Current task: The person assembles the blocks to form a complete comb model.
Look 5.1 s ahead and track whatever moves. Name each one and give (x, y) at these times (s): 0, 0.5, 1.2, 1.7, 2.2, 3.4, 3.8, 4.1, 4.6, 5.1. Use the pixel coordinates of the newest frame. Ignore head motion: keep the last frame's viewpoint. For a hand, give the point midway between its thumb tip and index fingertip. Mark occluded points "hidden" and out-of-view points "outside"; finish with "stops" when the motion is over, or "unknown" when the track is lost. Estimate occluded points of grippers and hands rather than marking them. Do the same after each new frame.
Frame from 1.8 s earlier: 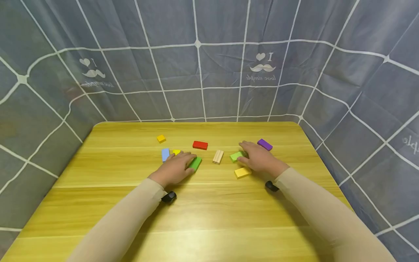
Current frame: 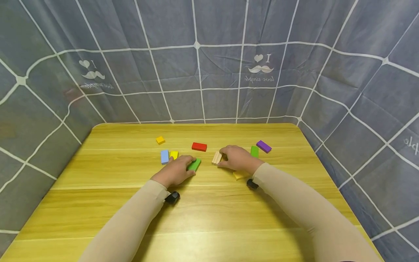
natural wood block: (217, 158) (216, 156) (216, 149) (215, 144) (214, 141) stops
golden yellow rectangular block: (240, 175) (240, 175) (238, 170) (235, 165) stops
right hand: (215, 159) (215, 158) (213, 149) (212, 145) (212, 141) (211, 140) (211, 138) (214, 138) (220, 142) (228, 151)

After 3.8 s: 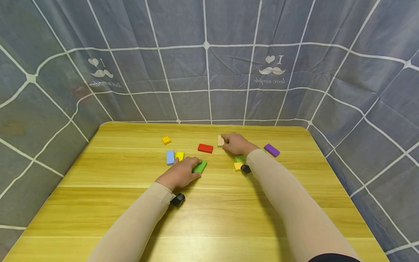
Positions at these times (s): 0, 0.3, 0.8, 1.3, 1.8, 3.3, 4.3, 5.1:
left hand: (199, 168) (199, 167) (199, 167) (198, 168) (198, 168) (202, 156) (206, 150) (204, 148)
right hand: (218, 140) (221, 139) (227, 145) (235, 153) (240, 159) stops

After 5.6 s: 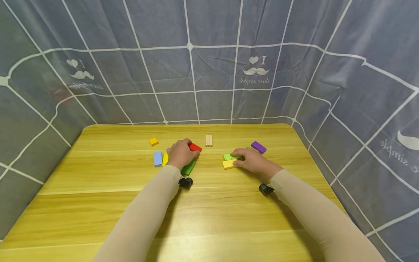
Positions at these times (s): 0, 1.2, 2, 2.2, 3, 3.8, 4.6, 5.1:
red block: (195, 148) (208, 157) stops
left hand: (192, 148) (204, 157) (204, 154) (204, 154) (203, 155) (203, 156) (191, 155) (183, 171)

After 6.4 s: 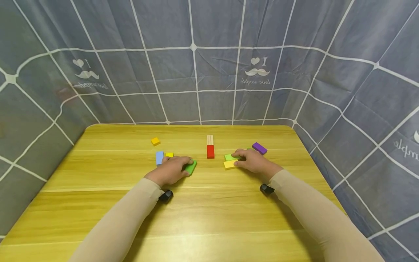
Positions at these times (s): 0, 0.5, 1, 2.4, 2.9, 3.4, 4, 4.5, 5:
green block: (191, 167) (191, 167) (191, 167) (190, 168) (200, 167) (209, 168) (212, 167) stops
left hand: (189, 168) (188, 167) (189, 168) (188, 169) (198, 168) (207, 169) (208, 167) stops

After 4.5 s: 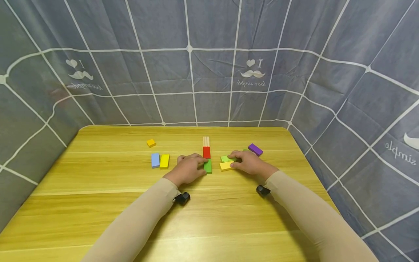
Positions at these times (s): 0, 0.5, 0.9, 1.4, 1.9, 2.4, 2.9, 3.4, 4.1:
left hand: (204, 166) (204, 166) (204, 166) (204, 165) (204, 165) (204, 165) (203, 164) (198, 162) (171, 145)

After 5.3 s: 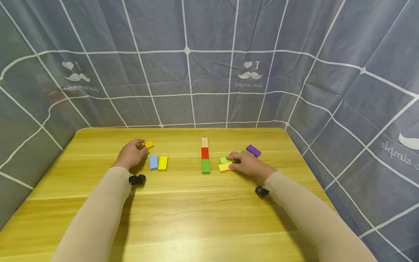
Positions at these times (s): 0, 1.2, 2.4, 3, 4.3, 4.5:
small orange-yellow square block: (149, 145) (149, 144) (149, 145) (147, 141) (181, 160) (186, 163)
left hand: (142, 144) (143, 145) (143, 145) (143, 141) (177, 161) (181, 164)

